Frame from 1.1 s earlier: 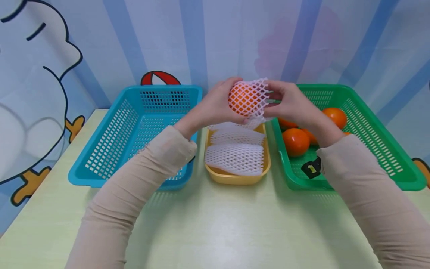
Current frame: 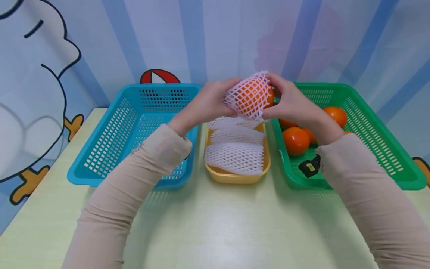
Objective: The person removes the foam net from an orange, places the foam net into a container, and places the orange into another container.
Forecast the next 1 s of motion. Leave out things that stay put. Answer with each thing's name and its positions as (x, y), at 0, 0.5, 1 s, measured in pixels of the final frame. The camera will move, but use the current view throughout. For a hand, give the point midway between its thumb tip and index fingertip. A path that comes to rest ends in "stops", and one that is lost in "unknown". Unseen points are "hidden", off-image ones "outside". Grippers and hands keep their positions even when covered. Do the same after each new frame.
orange: (255, 96) (260, 96) (278, 99)
white foam net sleeve: (247, 97) (248, 96) (236, 97)
left hand: (240, 103) (237, 102) (225, 101)
right hand: (252, 101) (259, 98) (270, 100)

